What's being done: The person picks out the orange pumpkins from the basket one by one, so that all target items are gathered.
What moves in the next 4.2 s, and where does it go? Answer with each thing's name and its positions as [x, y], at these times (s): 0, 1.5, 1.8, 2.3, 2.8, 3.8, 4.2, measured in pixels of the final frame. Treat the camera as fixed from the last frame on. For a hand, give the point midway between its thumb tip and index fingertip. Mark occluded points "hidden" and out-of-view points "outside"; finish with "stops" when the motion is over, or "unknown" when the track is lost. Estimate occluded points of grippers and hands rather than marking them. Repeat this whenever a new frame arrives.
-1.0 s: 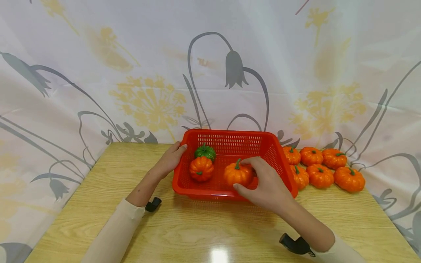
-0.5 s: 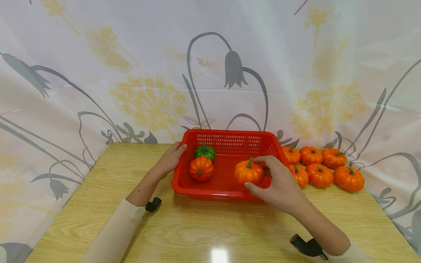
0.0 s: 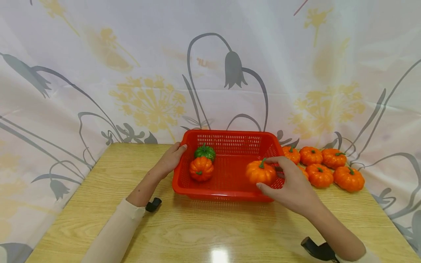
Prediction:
orange toy pumpkin: [261, 174] [300, 186] [311, 190] [316, 193] [307, 200] [302, 201] [301, 204]
right hand: [263, 173] [298, 185] [307, 189] [313, 193] [305, 197] stops

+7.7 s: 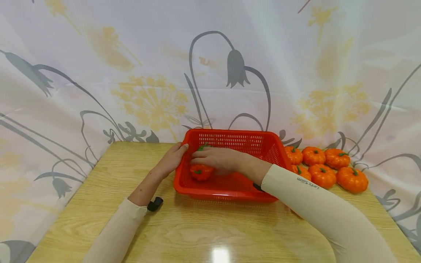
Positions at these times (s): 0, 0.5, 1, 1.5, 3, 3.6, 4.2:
orange toy pumpkin: [201, 169] [202, 169] [206, 164] [215, 164] [269, 171] [289, 177] [304, 180]
right hand: [202, 169] [201, 167] [207, 163] [217, 163] [271, 172] [292, 177] [308, 182]

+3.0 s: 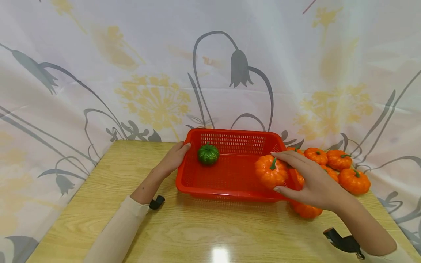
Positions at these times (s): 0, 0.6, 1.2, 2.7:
orange toy pumpkin: [272, 171] [291, 178] [307, 181] [337, 192]
right hand: [274, 172] [294, 178] [310, 182] [337, 191]

